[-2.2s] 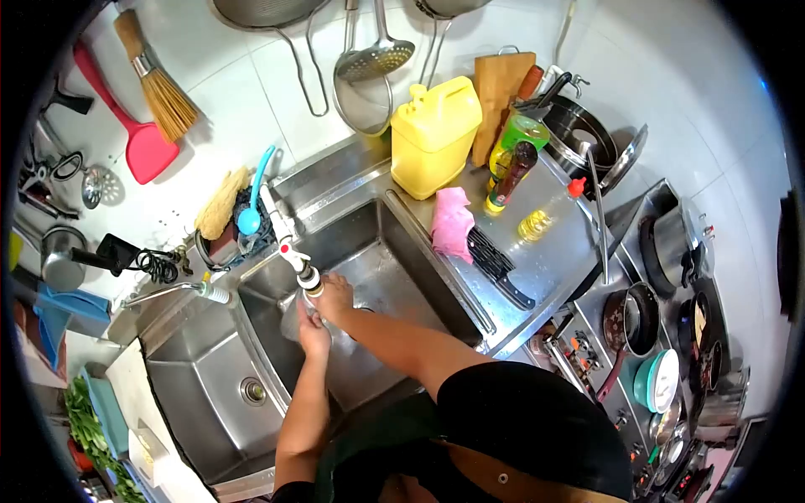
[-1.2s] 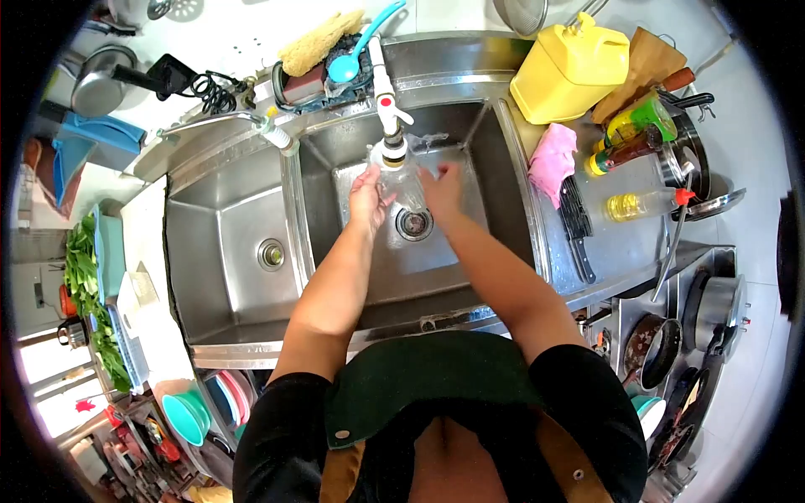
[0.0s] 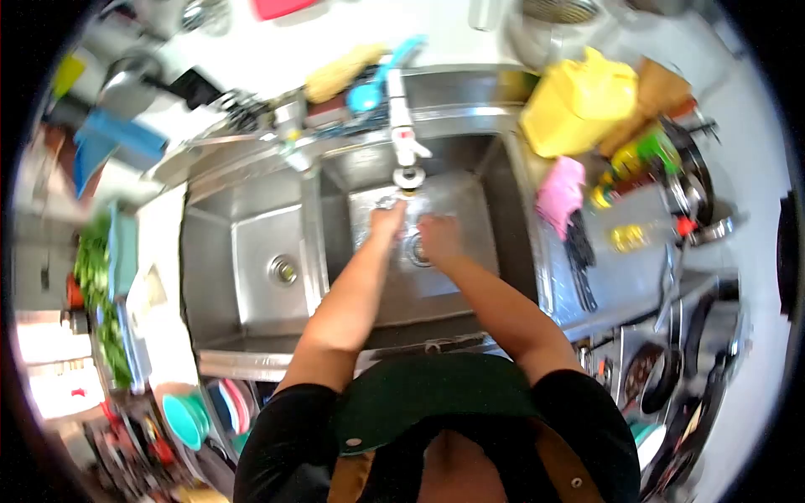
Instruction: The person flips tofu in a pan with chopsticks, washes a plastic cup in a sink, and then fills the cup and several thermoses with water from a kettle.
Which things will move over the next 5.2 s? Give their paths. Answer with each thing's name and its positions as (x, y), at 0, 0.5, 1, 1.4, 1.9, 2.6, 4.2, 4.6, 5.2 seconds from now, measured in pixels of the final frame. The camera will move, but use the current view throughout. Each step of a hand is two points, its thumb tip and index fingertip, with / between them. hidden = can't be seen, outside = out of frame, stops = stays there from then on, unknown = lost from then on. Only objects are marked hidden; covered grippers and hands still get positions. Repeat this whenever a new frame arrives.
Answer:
clear plastic cup with handle: (420, 231) (412, 245) (415, 252) (414, 227) (419, 222) (450, 261) (497, 290) (484, 294) (425, 285)
white round cup lid: (385, 206) (394, 205) (404, 205) (370, 213) (367, 262) hidden (349, 252) (333, 274) (299, 320)
left hand: (403, 200)/(401, 219) (399, 204)/(390, 215) (418, 214)/(387, 197) (374, 206)/(360, 199) (355, 242)/(367, 240) (397, 248)/(411, 247) (334, 225)/(346, 223) (335, 275)/(334, 268) (262, 300)/(250, 291)
right hand: (420, 226)/(426, 228) (413, 227)/(419, 226) (420, 222)/(423, 218) (424, 214)/(427, 220) (423, 214)/(427, 221) (371, 277)/(371, 276) (419, 275)/(437, 263) (441, 262)/(452, 244) (413, 259)/(416, 231)

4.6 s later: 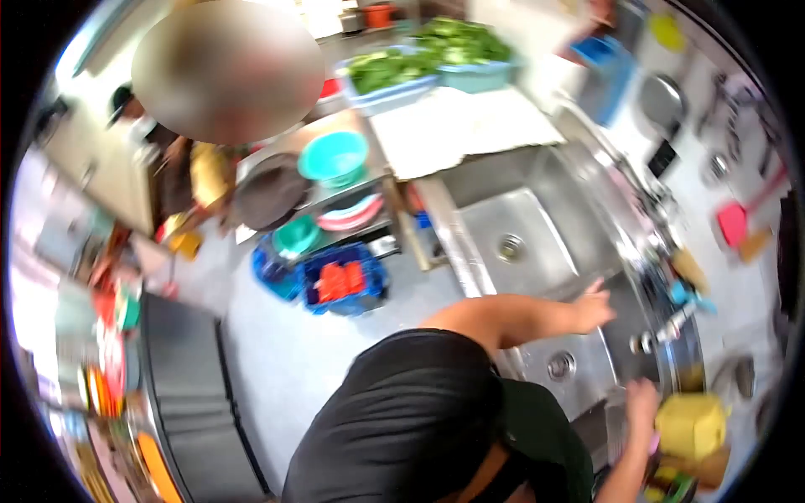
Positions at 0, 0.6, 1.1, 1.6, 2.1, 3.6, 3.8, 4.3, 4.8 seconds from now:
clear plastic cup with handle: (614, 421) (638, 384) (629, 347) (243, 335) (154, 274) (179, 175) (194, 163) (230, 141) (260, 121)
white round cup lid: (603, 320) (607, 316) (332, 338) (188, 369) (153, 294) hidden hidden (223, 154) (249, 129)
left hand: (602, 322)/(604, 319) (626, 290)/(631, 281) (327, 332)/(329, 316) (179, 354)/(182, 353) (150, 275)/(158, 276) (175, 175)/(174, 182) (189, 167)/(188, 174) (227, 140)/(227, 147) (258, 118)/(257, 125)
right hand: (633, 387)/(637, 388) (663, 371)/(669, 366) (654, 304)/(660, 305) (244, 317)/(246, 316) (156, 290)/(157, 275) (234, 178)/(242, 171) (244, 179)/(256, 169) (251, 186)/(260, 174) (270, 164)/(281, 162)

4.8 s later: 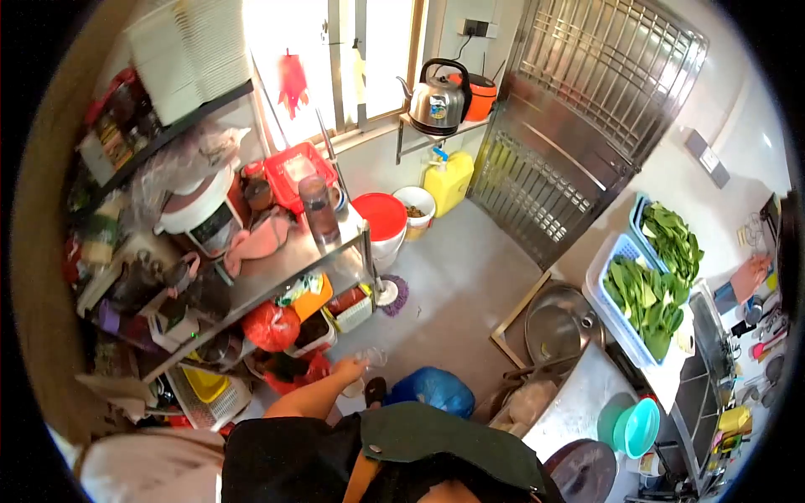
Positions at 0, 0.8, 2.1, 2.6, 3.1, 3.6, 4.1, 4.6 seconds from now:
clear plastic cup with handle: (370, 361) (410, 223) (385, 108) (377, 105) (371, 112) (369, 116) stops
white round cup lid: (353, 385) (400, 256) (392, 124) (387, 122) (383, 128) (381, 133) stops
steel kettle with black handle: (436, 102) (436, 102) (438, 97) (432, 91) (428, 88) stops
left hand: (370, 360)/(359, 365) (401, 224)/(402, 238) (383, 109)/(384, 118) (377, 106)/(377, 118) (372, 113)/(373, 123) (370, 118)/(371, 128) stops
right hand: (527, 464)/(541, 454) (522, 307)/(524, 304) (455, 73)/(458, 72) (442, 65)/(441, 61) (433, 61)/(431, 57) (430, 60)/(427, 57) stops

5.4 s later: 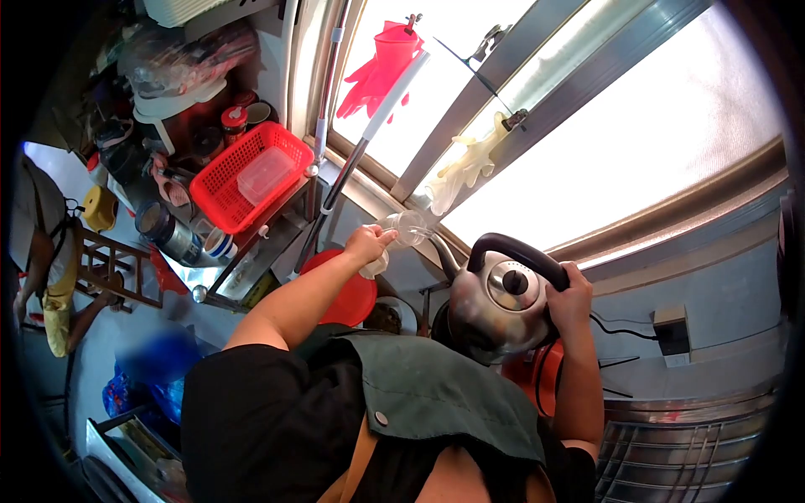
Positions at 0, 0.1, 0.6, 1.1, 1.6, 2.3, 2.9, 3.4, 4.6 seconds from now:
clear plastic cup with handle: (401, 230) (401, 231) (400, 234) (399, 239) (399, 238) (398, 240) (398, 242) (431, 248) (406, 286)
white round cup lid: (374, 263) (374, 264) (372, 266) (371, 270) (370, 270) (369, 271) (369, 272) (399, 276) (378, 323)
steel kettle with black handle: (498, 303) (498, 304) (498, 304) (497, 304) (498, 305) (497, 305) (497, 307) (501, 324) (505, 331)
right hand: (554, 280)/(558, 270) (555, 280)/(558, 268) (550, 278)/(556, 270) (549, 279)/(554, 271) (545, 279)/(551, 269) (543, 278)/(549, 267) (545, 282)/(551, 271) (566, 320)/(572, 313) (568, 343)/(584, 346)

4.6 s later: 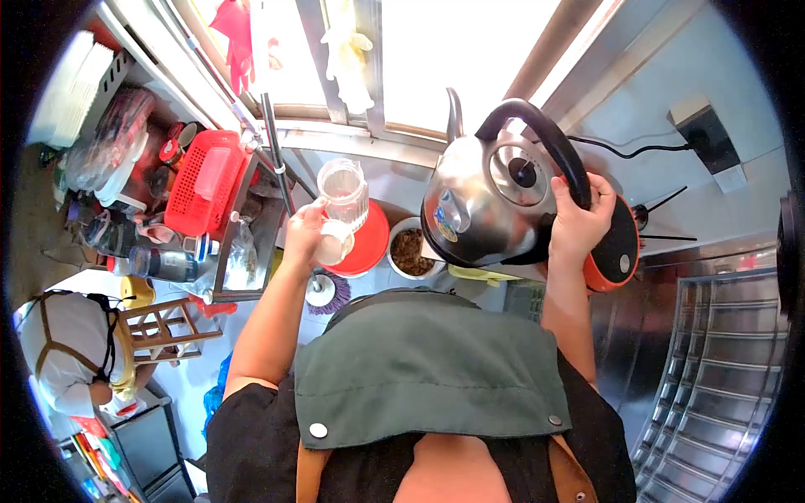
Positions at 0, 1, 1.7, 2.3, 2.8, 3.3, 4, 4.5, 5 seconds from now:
clear plastic cup with handle: (343, 194) (308, 229) (303, 260) (326, 304) (342, 308) (337, 307) (230, 439) outside outside
white round cup lid: (332, 243) (306, 280) (333, 312) (316, 287) (331, 296) (329, 289) (204, 434) outside outside
steel kettle with black handle: (491, 197) (484, 208) (487, 199) (487, 199) (487, 199) (484, 207) (370, 269) (181, 398) (170, 419)
left hand: (322, 199)/(325, 210) (292, 234)/(298, 245) (292, 270)/(310, 271) (302, 303)/(311, 317) (319, 301)/(326, 313) (315, 319)/(323, 322) (220, 452)/(227, 451) outside outside
right hand: (557, 178)/(583, 176) (546, 187)/(573, 191) (336, 312)/(334, 292) (352, 281)/(327, 282) (343, 315)/(307, 297) (541, 146)/(526, 146) (354, 246)/(290, 224) (124, 421)/(121, 412) (134, 438)/(133, 436)

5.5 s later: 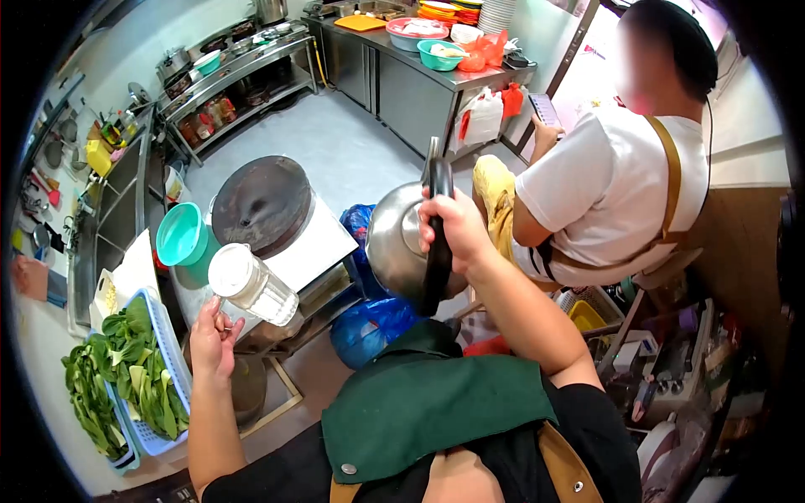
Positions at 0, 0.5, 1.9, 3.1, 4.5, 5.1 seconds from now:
clear plastic cup with handle: (260, 289) (282, 237) (398, 36) (574, 50) (606, 70) (631, 74)
white round cup lid: (231, 269) (256, 228) (383, 22) (569, 44) (605, 67) (631, 72)
steel kettle with black handle: (415, 239) (408, 189) (490, 131) (581, 134) (655, 135) (654, 150)
left hand: (211, 299)/(215, 315) (241, 252)/(248, 262) (380, 21)/(382, 27) (562, 40)/(562, 41) (602, 65)/(602, 66) (628, 69)/(628, 70)
right hand: (427, 205)/(426, 194) (407, 142)/(410, 145) (505, 100)/(506, 101) (597, 115)/(597, 116) (665, 125)/(665, 125) (667, 141)/(668, 145)

